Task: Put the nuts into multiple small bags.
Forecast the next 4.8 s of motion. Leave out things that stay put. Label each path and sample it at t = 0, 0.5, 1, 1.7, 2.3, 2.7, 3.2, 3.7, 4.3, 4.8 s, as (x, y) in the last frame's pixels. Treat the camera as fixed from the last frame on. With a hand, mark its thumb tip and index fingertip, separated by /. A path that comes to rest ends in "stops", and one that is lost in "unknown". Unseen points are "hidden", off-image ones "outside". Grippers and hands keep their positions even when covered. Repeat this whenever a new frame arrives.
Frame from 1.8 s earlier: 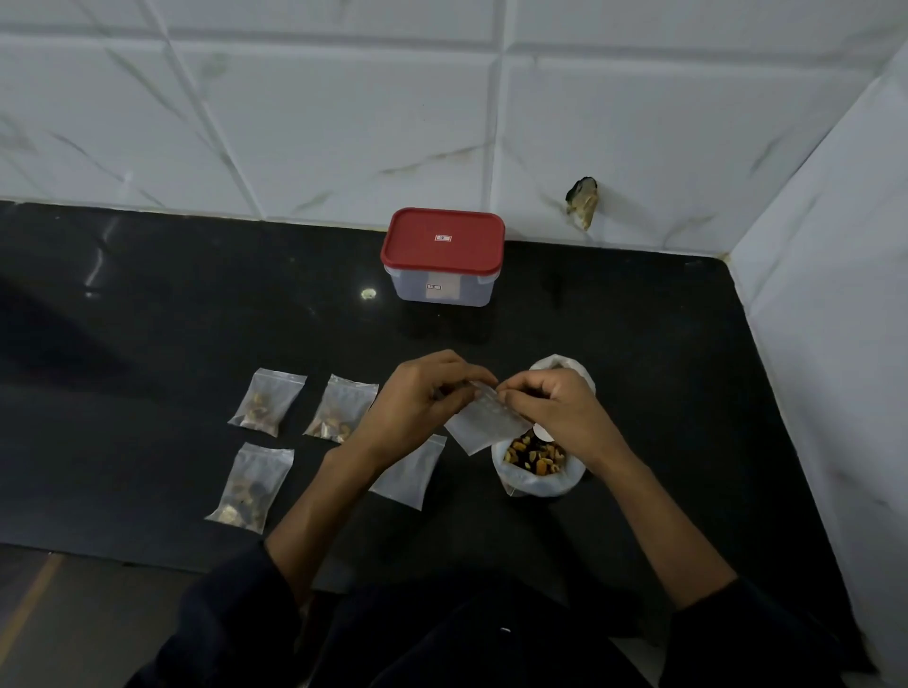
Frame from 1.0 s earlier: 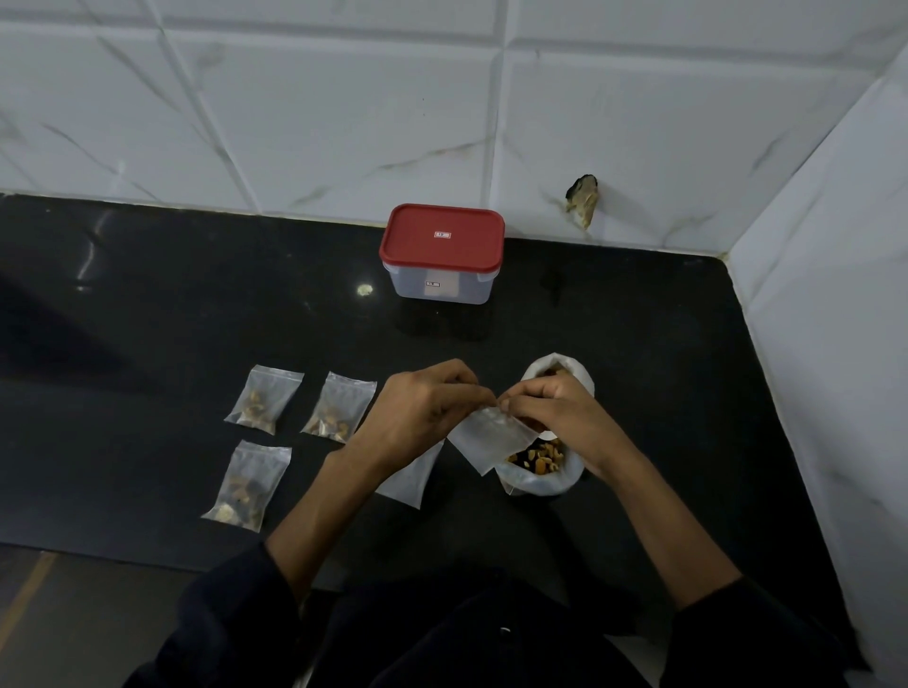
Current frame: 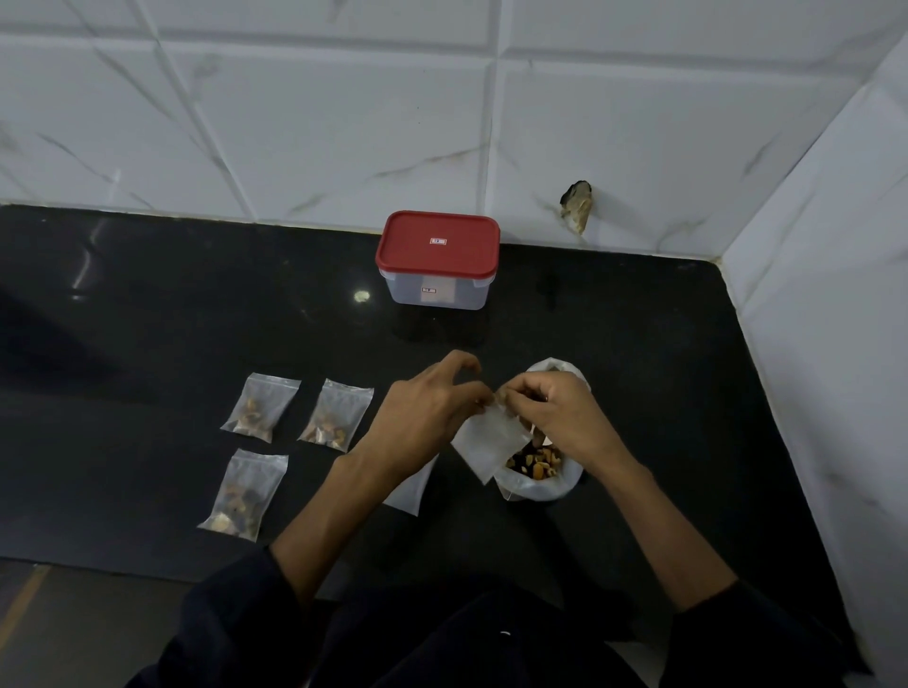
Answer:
small clear zip bag: (490, 440) (493, 427) (499, 411) (480, 424) (477, 424) (486, 437) (484, 453) (479, 447) (492, 419) (509, 409)
white plastic measuring spoon: hidden hidden hidden (555, 436) (536, 441) (549, 448) (540, 444) (550, 444) (557, 418) (524, 406)
left hand: (477, 411)/(490, 393) (502, 448)/(482, 439) (519, 455)/(503, 360) (511, 449)/(485, 397) (494, 441)/(477, 406) (512, 442)/(488, 416) (507, 436)/(485, 415) (501, 433)/(484, 412) (510, 440)/(492, 390) (532, 421)/(513, 386)
right hand: (503, 394)/(493, 398) (505, 404)/(499, 404) (515, 403)/(516, 399) (567, 445)/(567, 432) (552, 443)/(547, 440) (565, 445)/(549, 432) (549, 445)/(536, 440) (566, 447)/(552, 439) (574, 425)/(558, 415) (546, 415)/(526, 398)

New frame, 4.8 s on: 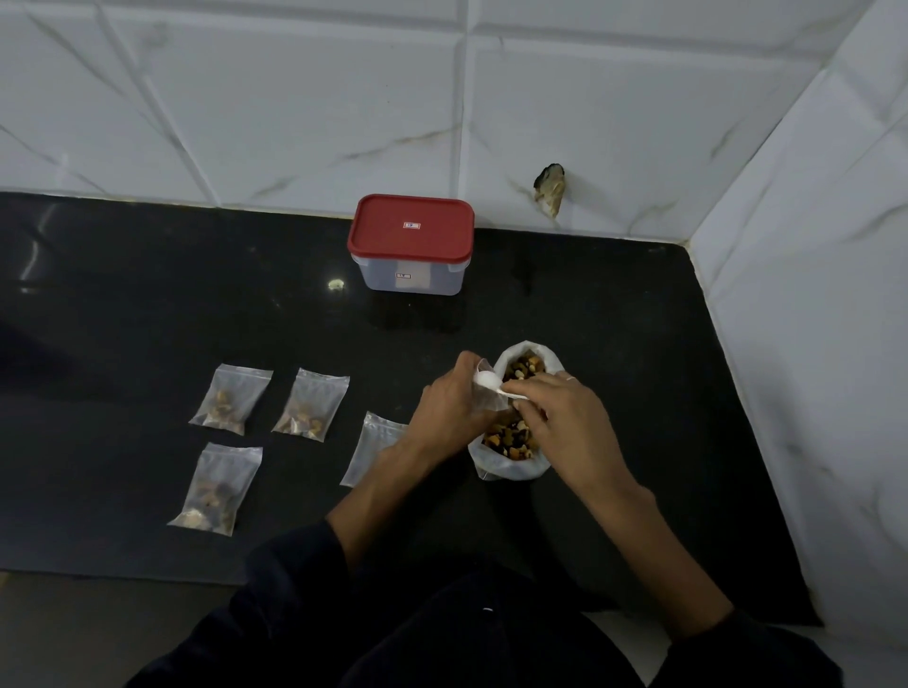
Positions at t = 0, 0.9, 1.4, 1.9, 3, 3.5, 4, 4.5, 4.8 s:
small clear zip bag: (487, 393) (468, 414) (474, 417) (472, 417) (464, 419) (462, 405) (489, 396) (493, 391) (497, 392)
white plastic measuring spoon: (501, 389) (550, 417) (547, 422) (545, 427) (523, 427) (536, 418) (516, 386) (512, 382) (512, 378)
left hand: (509, 404)/(490, 370) (494, 426)/(467, 393) (490, 425)/(474, 397) (487, 425)/(472, 397) (489, 421)/(475, 397) (483, 423)/(463, 386) (521, 400)/(486, 375) (521, 396)/(492, 368) (524, 399)/(497, 367)
right hand: (523, 398)/(502, 381) (559, 424)/(549, 410) (552, 426)/(542, 413) (553, 434)/(543, 417) (533, 434)/(520, 426) (546, 426)/(532, 418) (531, 397)/(518, 381) (528, 398)/(515, 373) (536, 400)/(522, 372)

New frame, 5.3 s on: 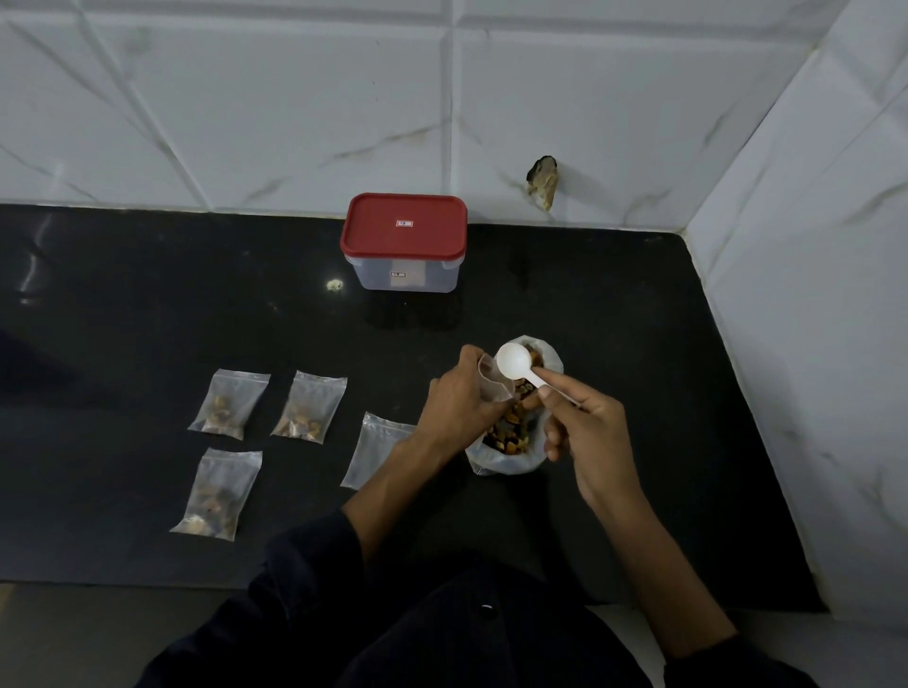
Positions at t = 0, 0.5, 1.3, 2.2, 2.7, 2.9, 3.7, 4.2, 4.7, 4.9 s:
small clear zip bag: (492, 384) (477, 382) (465, 374) (453, 357) (459, 371) (456, 374) (456, 374) (449, 374) (450, 378) (455, 381)
white plastic measuring spoon: (529, 374) (519, 417) stops
left hand: (516, 399)/(493, 364) (503, 396)/(473, 359) (490, 381)/(466, 351) (430, 329)/(445, 326) (424, 330)/(437, 340) (424, 333)/(434, 345) (430, 339)/(439, 339) (424, 341)/(433, 343) (426, 345)/(436, 345) (431, 349)/(438, 351)
right hand: (545, 391)/(535, 368) (531, 425)/(519, 410) (467, 380)/(464, 365) (464, 341)/(460, 326) (463, 342)/(455, 339) (462, 345)/(451, 347) (472, 350)/(465, 343) (488, 354)/(481, 351) (481, 356)/(474, 354) (481, 354)/(473, 355)

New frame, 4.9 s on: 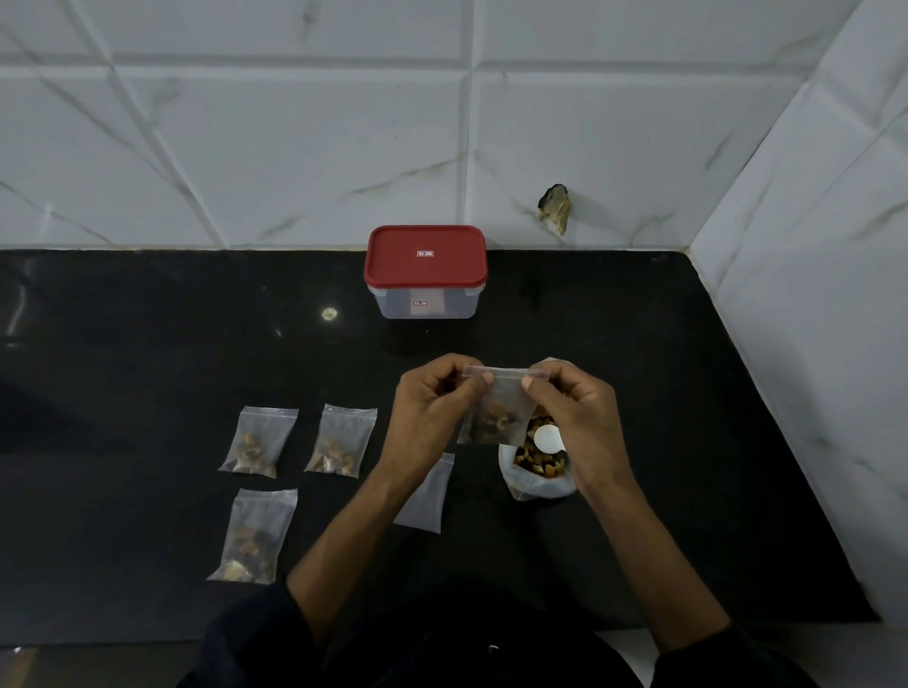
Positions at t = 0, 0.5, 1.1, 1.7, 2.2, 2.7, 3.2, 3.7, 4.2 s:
small clear zip bag: (498, 407) (491, 420) (389, 469) (340, 530) (339, 529) (331, 532) stops
small clear zip bag: (426, 496) (426, 496) (426, 496) (426, 496) (426, 496) (426, 496) (438, 491) (471, 481) (479, 462)
left hand: (479, 377)/(487, 379) (469, 392)/(479, 393) (384, 506)/(384, 497) (324, 552)/(301, 554) (318, 543)/(292, 533) (409, 476)/(393, 455) (394, 472)/(401, 463) (435, 452)/(438, 446) (450, 435)/(455, 427)
right hand: (527, 380)/(519, 380) (503, 390)/(506, 384) (393, 450)/(390, 455) (353, 502)/(357, 499) (396, 476)/(385, 465) (465, 521)/(438, 514) (467, 527)/(443, 517) (496, 436)/(482, 421) (491, 430)/(475, 423)

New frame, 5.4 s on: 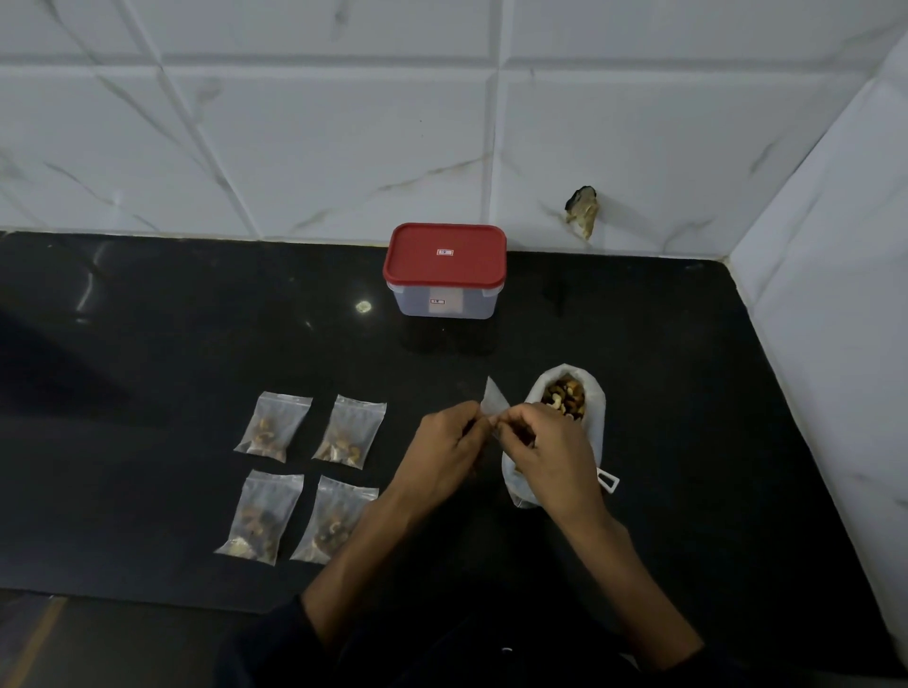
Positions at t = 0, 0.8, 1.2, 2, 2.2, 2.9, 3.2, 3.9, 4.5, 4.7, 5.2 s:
small clear zip bag: (494, 403) (495, 409) (491, 420) (508, 422) (510, 427) (507, 430) (500, 433) (512, 421) (514, 421) (512, 420) (506, 413)
white plastic measuring spoon: (604, 479) (604, 479) (604, 479) (604, 479) (604, 479) (604, 479) (571, 453) (589, 424) (563, 421) (565, 430) (568, 434)
left hand: (489, 415)/(492, 436) (491, 419)/(490, 393) (498, 427)/(485, 379) (534, 458)/(520, 372) (536, 459)/(523, 390) (527, 457)/(513, 395) (518, 460)/(505, 399) (526, 443)/(515, 394) (523, 428)/(512, 412) (522, 424)/(513, 416) (522, 434)/(519, 410)
right hand: (495, 424)/(491, 427) (509, 431)/(503, 414) (504, 425)/(508, 405) (516, 426)/(512, 418) (515, 427)/(517, 424) (563, 432)/(563, 429) (579, 458)/(579, 445) (587, 423)/(585, 419) (565, 434)/(561, 411) (570, 441)/(559, 440) (572, 444)/(559, 449)

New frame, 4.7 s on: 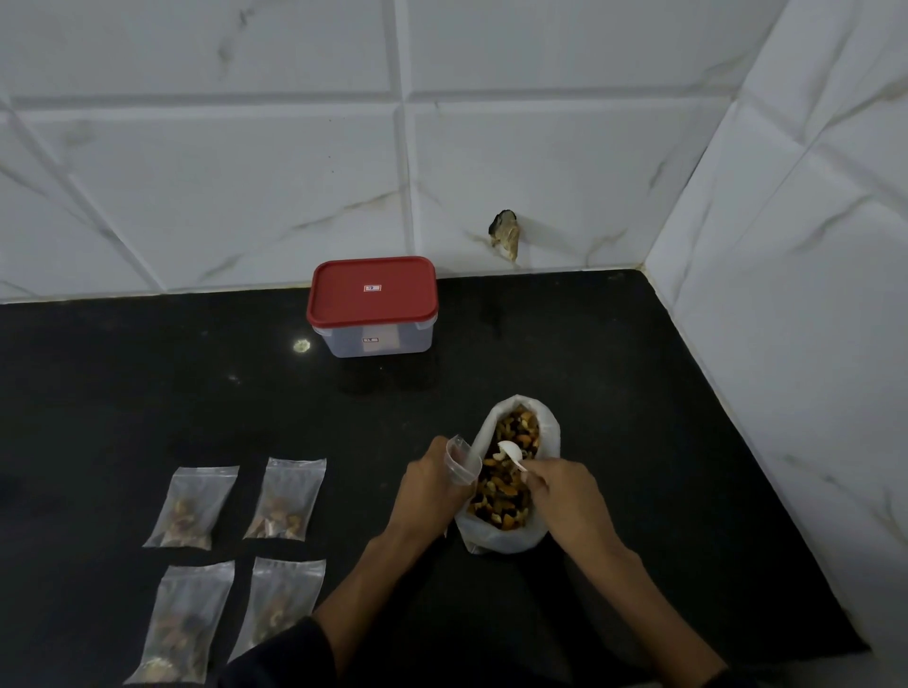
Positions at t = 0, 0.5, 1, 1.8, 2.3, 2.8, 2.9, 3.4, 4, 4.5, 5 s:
small clear zip bag: (461, 462) (454, 454) (457, 454) (468, 463) (478, 453) (480, 453) (477, 452) (440, 448) (475, 450) (460, 438) (459, 451)
white plastic measuring spoon: (518, 461) (521, 466) (520, 467) (530, 467) (495, 459) (500, 456) (511, 453) (550, 473) (534, 483) (512, 471) (530, 477)
left hand: (474, 460)/(464, 452) (475, 470)/(469, 445) (480, 473)/(473, 448) (491, 487)/(468, 436) (504, 467)/(480, 427) (507, 465)/(481, 429) (503, 465)/(479, 430) (477, 451)/(446, 423) (493, 459)/(470, 431) (489, 454)/(470, 431) (486, 469)/(461, 429)
right hand: (525, 469)/(514, 469) (528, 472)/(515, 481) (527, 476)/(515, 477) (539, 473)/(519, 475) (509, 469)/(493, 449) (522, 466)/(502, 442) (530, 460)/(512, 441) (558, 480)/(545, 471) (534, 484)/(531, 496) (518, 471)/(502, 478) (542, 482)/(526, 486)

